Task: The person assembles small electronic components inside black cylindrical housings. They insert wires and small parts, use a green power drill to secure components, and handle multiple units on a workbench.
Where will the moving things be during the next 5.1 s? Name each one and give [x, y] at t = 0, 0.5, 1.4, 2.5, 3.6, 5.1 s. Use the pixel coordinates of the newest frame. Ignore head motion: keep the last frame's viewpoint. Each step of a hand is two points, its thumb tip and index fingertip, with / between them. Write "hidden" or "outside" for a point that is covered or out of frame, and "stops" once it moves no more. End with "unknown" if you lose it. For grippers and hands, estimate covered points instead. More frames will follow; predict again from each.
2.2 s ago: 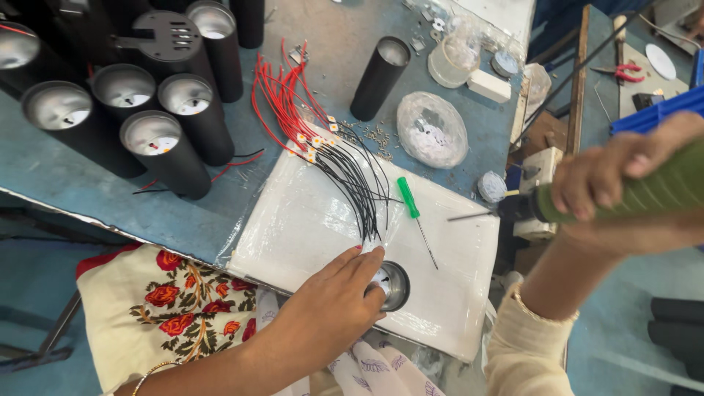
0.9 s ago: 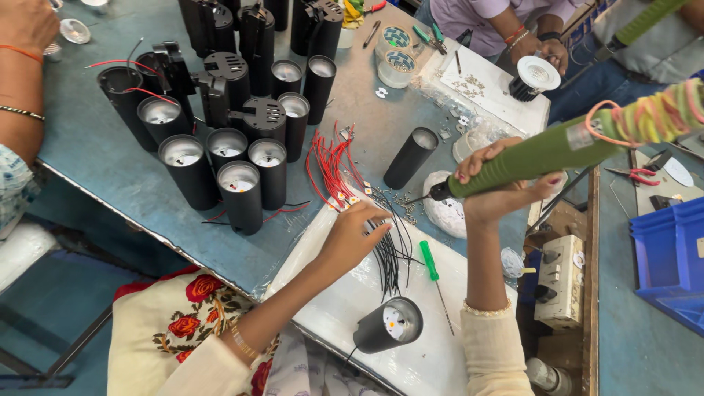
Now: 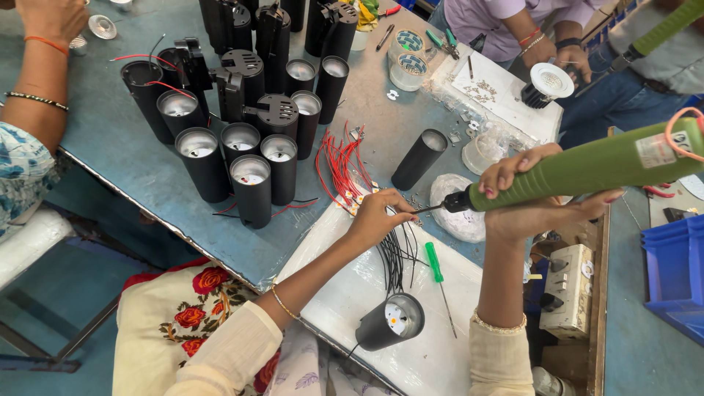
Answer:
green electric screwdriver: [572, 173] [599, 180] [570, 315] [570, 309] [575, 308] [565, 282]
black cylindrical housing: [389, 322] [389, 322] [397, 331] stops
left hand: [415, 220]/[413, 212] [406, 219]/[406, 208] [387, 354]/[376, 341] [390, 357]/[383, 342] [391, 361]/[388, 338] [391, 355]/[392, 330]
right hand: [617, 212]/[524, 182] [648, 233]/[553, 196] [624, 309]/[595, 307] [605, 293]/[546, 316] [636, 347]/[534, 304] [585, 287]/[515, 296]

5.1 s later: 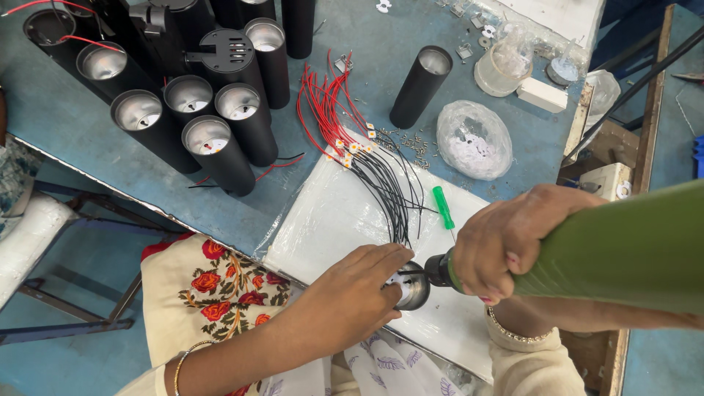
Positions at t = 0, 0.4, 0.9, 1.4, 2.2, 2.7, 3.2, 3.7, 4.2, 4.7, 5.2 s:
green electric screwdriver: [600, 253] [595, 240] [603, 242] [604, 239] [598, 222] [604, 226] [587, 205] [599, 221] [622, 265] [629, 128] [552, 63]
black cylindrical housing: [404, 287] [404, 284] [404, 286] [404, 286] [405, 288] [403, 286] [402, 287] [405, 287] [412, 273] [411, 268] [406, 265]
left hand: [393, 319]/[393, 293] [395, 320]/[394, 292] [394, 320]/[394, 292] [396, 320]/[395, 291] [397, 323]/[397, 294] [395, 321]/[393, 294] [396, 320]/[394, 293] [397, 322]/[394, 294] [403, 310]/[401, 286] [408, 305]/[402, 280] [406, 304]/[398, 278]
right hand: [629, 264]/[530, 267] [695, 305]/[518, 240] outside/[538, 241] outside/[535, 240] outside/[535, 227] outside/[542, 242] outside/[515, 235] outside/[540, 244] [700, 270]/[605, 276] [695, 172]/[617, 112] [567, 98]/[495, 76]

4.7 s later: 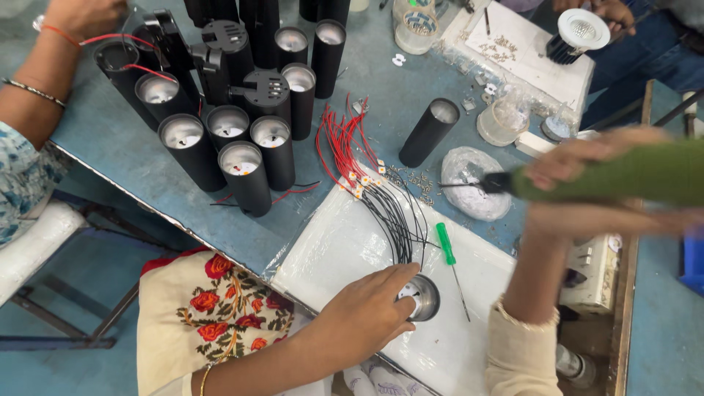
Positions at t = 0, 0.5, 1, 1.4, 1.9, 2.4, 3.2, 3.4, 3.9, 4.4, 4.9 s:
green electric screwdriver: [611, 179] [543, 120] [562, 123] [591, 134] [612, 142] [617, 138] [605, 133] [600, 131] [609, 133] [661, 158] [621, 315]
left hand: [410, 333]/[406, 308] [409, 332]/[402, 306] [398, 209]/[397, 209] [417, 196]/[417, 185] [415, 196]/[418, 189] [418, 198]/[421, 190] [421, 201]/[420, 194] [421, 202]/[417, 197] [422, 204]/[424, 192] [402, 237]/[404, 171] [409, 340]/[400, 277]
right hand: [670, 221]/[600, 165] [556, 151]/[494, 128] [603, 155]/[519, 129] [636, 178]/[527, 147] [657, 193]/[543, 156] [664, 193]/[544, 155] [659, 180]/[538, 146] [654, 177]/[533, 148] [656, 182]/[538, 150] outside/[590, 172] outside/[692, 355]

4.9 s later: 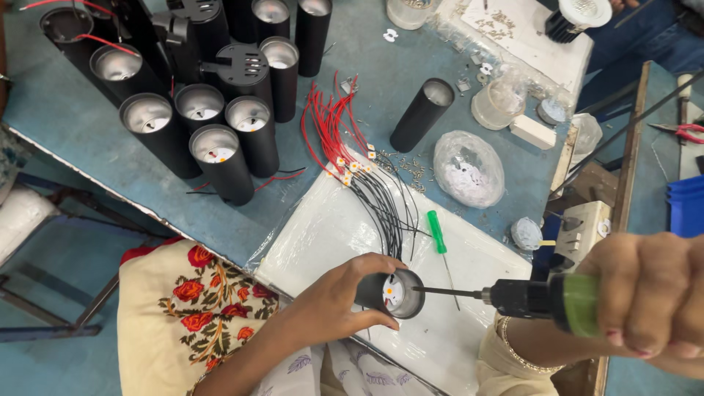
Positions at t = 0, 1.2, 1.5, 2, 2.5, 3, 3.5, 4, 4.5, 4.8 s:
green electric screwdriver: [616, 308] [573, 312] [566, 311] [549, 312] [557, 317] [550, 322] [575, 310] [586, 303] [584, 302] [576, 298]
left hand: [396, 328]/[388, 265] [386, 329]/[371, 300] [384, 329]/[370, 300] [384, 327]/[371, 301] [386, 327]/[372, 301] [382, 329]/[375, 303] [390, 324]/[379, 265] [394, 326]/[399, 269] [395, 327]/[403, 274] [398, 329]/[406, 274]
right hand: outside/[686, 350] [604, 315]/[573, 315] [593, 318]/[563, 317] [555, 328]/[528, 333] [575, 319]/[535, 326] [544, 347]/[514, 339] [664, 326]/[620, 328] [639, 307]/[554, 302] [631, 304]/[558, 299] [620, 316]/[533, 303]

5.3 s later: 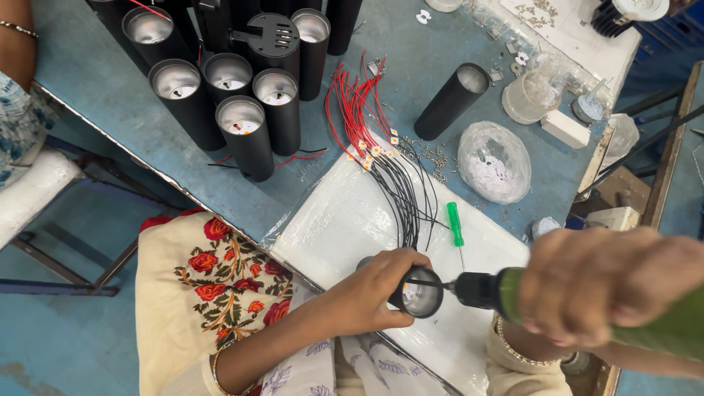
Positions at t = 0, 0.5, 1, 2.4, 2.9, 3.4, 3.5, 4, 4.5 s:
green electric screwdriver: [611, 306] [632, 311] [585, 300] outside stops
black cylindrical housing: [407, 288] [381, 286] [287, 268] hidden [113, 72] stops
black cylindrical housing: hidden hidden hidden outside outside [512, 375] [435, 345] [336, 235] [341, 238]
left hand: [409, 321]/[425, 267] [386, 316]/[398, 264] [304, 290]/[292, 237] unknown
right hand: outside/[628, 324] outside [637, 282]/[661, 259] outside outside unknown

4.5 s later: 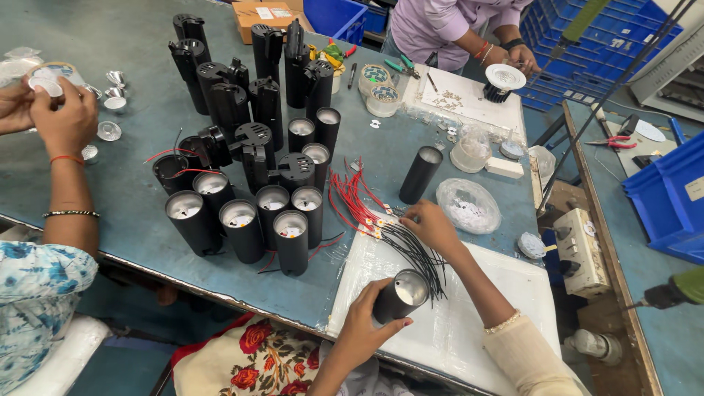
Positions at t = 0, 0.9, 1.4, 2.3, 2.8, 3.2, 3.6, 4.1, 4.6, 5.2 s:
LED chip with red and black wires: hidden hidden [380, 221] [443, 267] [453, 267] [456, 261] [464, 265] [405, 276] [432, 280] [415, 318]
left hand: [411, 321]/[394, 283] [411, 320]/[393, 282] [412, 318]/[392, 280] [404, 274]/[411, 248] [435, 363]/[444, 345] unknown
right hand: [403, 220]/[404, 217] [416, 219]/[413, 216] [408, 220]/[415, 220] [490, 279]/[503, 274] [520, 262]/[535, 259] [531, 258]/[539, 253] [532, 248]/[543, 241] [455, 283]/[456, 241] [484, 258]/[488, 247] [436, 283]/[432, 270]

